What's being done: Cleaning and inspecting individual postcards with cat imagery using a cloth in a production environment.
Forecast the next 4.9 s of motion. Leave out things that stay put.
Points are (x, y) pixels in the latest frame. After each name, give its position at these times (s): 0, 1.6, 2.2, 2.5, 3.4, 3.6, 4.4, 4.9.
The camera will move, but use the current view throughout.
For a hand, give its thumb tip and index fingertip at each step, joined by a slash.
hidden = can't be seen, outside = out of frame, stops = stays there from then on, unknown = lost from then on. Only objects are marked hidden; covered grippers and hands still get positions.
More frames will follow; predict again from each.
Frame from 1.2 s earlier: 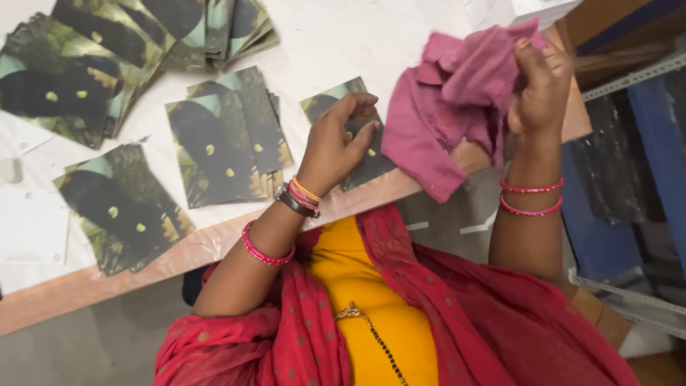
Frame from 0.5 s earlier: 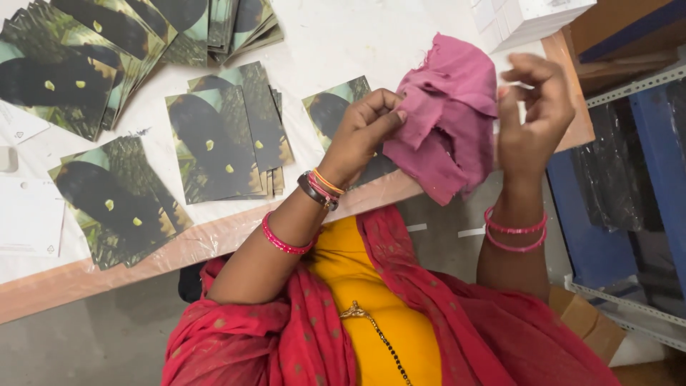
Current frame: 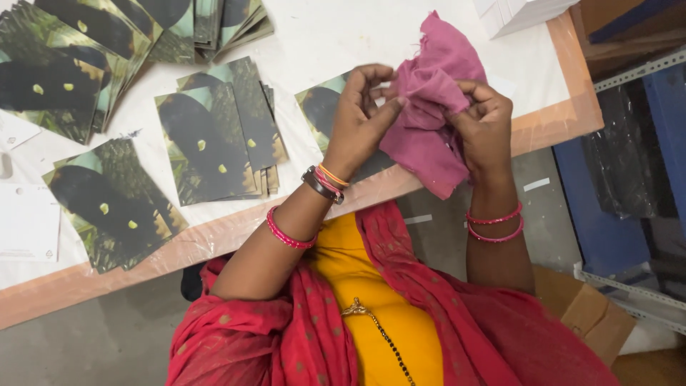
pink cloth: (432, 107) (428, 119) (414, 130) stops
light blue bottle: hidden (455, 11) (340, 71) (366, 54) (402, 54) (394, 48) (367, 74) (383, 56)
left hand: (399, 100)/(393, 77) (397, 74)/outside (348, 100)/(378, 34) (363, 75)/(403, 22) (388, 59)/(424, 17) (397, 58)/(430, 17) (366, 105)/(403, 50) (380, 68)/(410, 36)
right hand: (440, 101)/(443, 83) (417, 117)/(429, 88) (434, 114)/(453, 71) (437, 83)/(446, 60) (450, 88)/(467, 59) (471, 65)/(465, 64) (438, 89)/(451, 68) (443, 92)/(457, 69)

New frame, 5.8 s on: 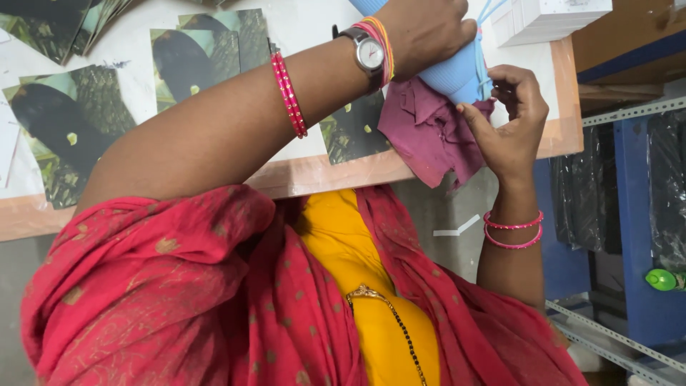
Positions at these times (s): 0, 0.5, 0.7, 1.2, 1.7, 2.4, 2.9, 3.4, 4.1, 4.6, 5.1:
light blue bottle: (434, 48) (436, 48) (434, 48) (436, 51) (441, 52) (433, 53) (432, 46) (434, 52) (401, 52) (417, 50) (485, 25)
left hand: (447, 43)/(454, 30) (455, 38)/(454, 29) (464, 39)/(456, 31) (478, 41)/(460, 30) (481, 36)/(462, 28) (459, 60)/(454, 33) (456, 43)/(453, 28) (458, 44)/(457, 31) (431, 63)/(439, 48) (437, 65)/(456, 40) (437, 64)/(457, 13)
right hand: (459, 105)/(491, 79) (458, 105)/(492, 82) (457, 106)/(489, 85) (455, 104)/(488, 88) (460, 102)/(492, 71) (449, 114)/(489, 79) (461, 102)/(497, 64) (451, 110)/(488, 72) (447, 114)/(469, 79) (468, 105)/(491, 70) (465, 116)/(484, 94)

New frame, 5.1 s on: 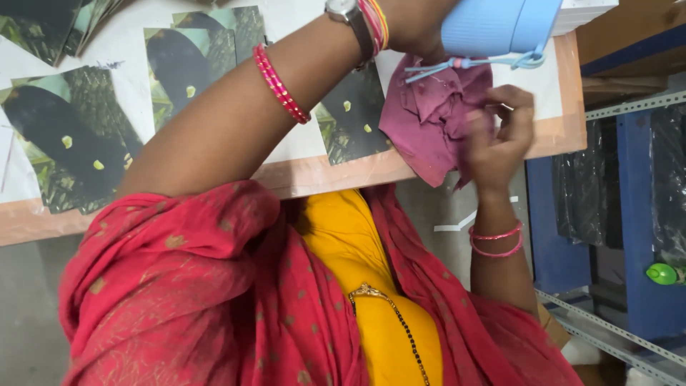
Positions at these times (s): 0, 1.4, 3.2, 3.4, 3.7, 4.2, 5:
pink cloth: (435, 118) (435, 118) (435, 118) (435, 118) (435, 118) (435, 118) (460, 112)
light blue bottle: (488, 24) outside hidden hidden (608, 99) stops
black cat postcard: (352, 114) (352, 114) (352, 114) (352, 114) (375, 113) (446, 90) (400, 103)
left hand: (439, 63)/(460, 11) (495, 58)/outside (336, 68)/(339, 39) (335, 98)/(320, 54) (363, 141)/(335, 53) (430, 75)/(434, 39) (368, 63)/(369, 50)
right hand: (468, 114)/(487, 92) (507, 43)/(614, 16) unknown

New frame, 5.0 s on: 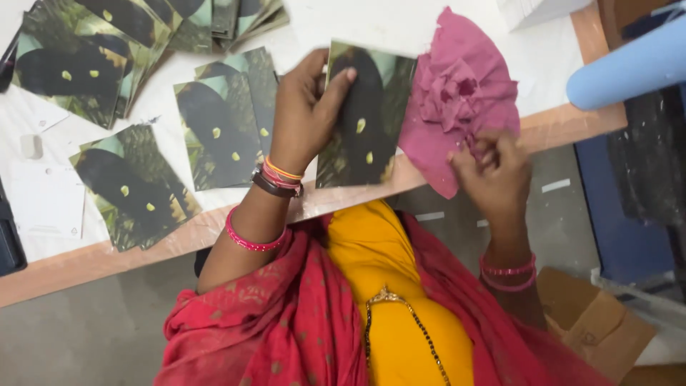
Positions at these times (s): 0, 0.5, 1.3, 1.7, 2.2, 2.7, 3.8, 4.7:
pink cloth: (461, 102) (450, 99) (444, 86) (452, 76) (453, 76) (449, 86) stops
black cat postcard: (364, 116) (349, 146) (339, 166) (340, 163) (341, 164) (341, 170) stops
left hand: (354, 73)/(353, 60) (346, 136)/(342, 105) (342, 161)/(337, 128) (344, 162)/(340, 128) (345, 164)/(340, 129) stops
right hand: (454, 155)/(477, 138) (462, 147)/(474, 137) (455, 90)/(459, 92) (435, 98)/(444, 90) (444, 92)/(458, 91) (464, 90)/(472, 80) (474, 82)/(473, 80) (467, 84)/(472, 83)

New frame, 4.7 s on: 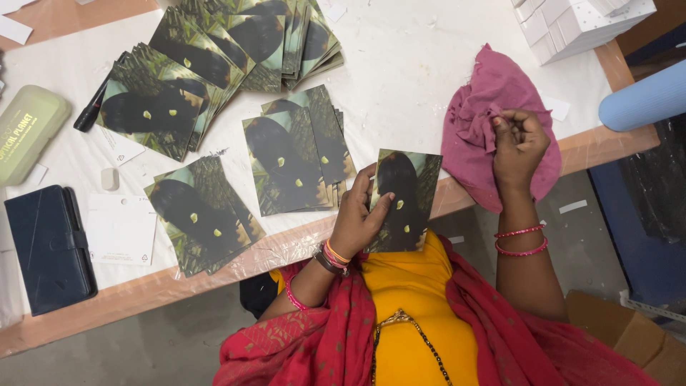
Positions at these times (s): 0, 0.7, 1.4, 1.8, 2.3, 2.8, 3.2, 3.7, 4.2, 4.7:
pink cloth: (493, 123) (490, 125) (489, 124) (494, 122) (489, 124) (488, 119) (483, 112) (494, 116) (488, 116) (487, 124)
black cat postcard: (404, 200) (403, 198) (402, 198) (405, 197) (396, 183) (405, 176) (419, 168) (422, 178) (409, 168) (406, 177)
left hand: (390, 195)/(384, 163) (389, 193)/(383, 162) (389, 191)/(383, 160) (391, 191)/(384, 161) (381, 177)/(372, 149) (396, 179)/(388, 146) (413, 178)/(409, 139) (411, 190)/(405, 149) (397, 183)/(387, 144) (388, 180)/(377, 149)
right hand: (497, 117)/(502, 116) (498, 117)/(504, 118) (487, 124)/(496, 108) (485, 122)/(501, 109) (501, 129)/(504, 125) (495, 127)/(490, 122) (438, 152)/(444, 137) (466, 108)/(461, 102) (482, 107)/(480, 102) (474, 113)/(478, 107)

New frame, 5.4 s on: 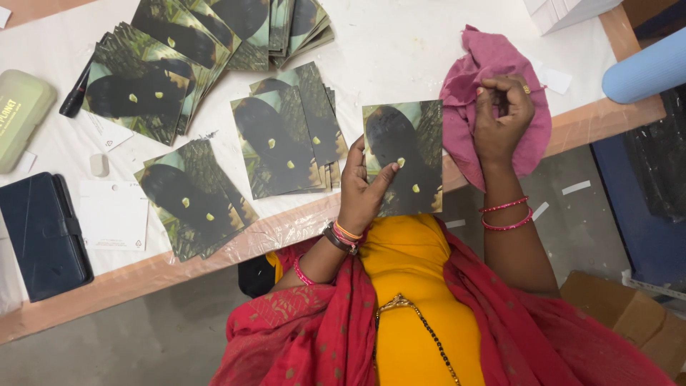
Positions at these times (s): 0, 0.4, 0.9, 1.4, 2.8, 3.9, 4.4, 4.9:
pink cloth: (491, 96) (493, 96) (488, 95) (477, 106) (485, 112) (502, 104) (479, 112) (480, 119)
black cat postcard: (403, 158) (405, 159) (403, 155) (406, 164) (334, 148) (388, 181) (395, 163) (390, 172)
left hand: (396, 165)/(381, 133) (396, 168)/(381, 134) (387, 167)/(375, 130) (393, 171)/(376, 134) (325, 171)/(295, 140) (372, 191)/(361, 154) (384, 190)/(375, 145) (383, 192)/(381, 141)
right hand: (479, 88)/(483, 84) (484, 88)/(486, 84) (474, 111)/(474, 110) (377, 103)/(384, 99) (455, 103)/(456, 98) (491, 110)/(489, 122) (409, 201)/(402, 171) (378, 217)/(386, 136)

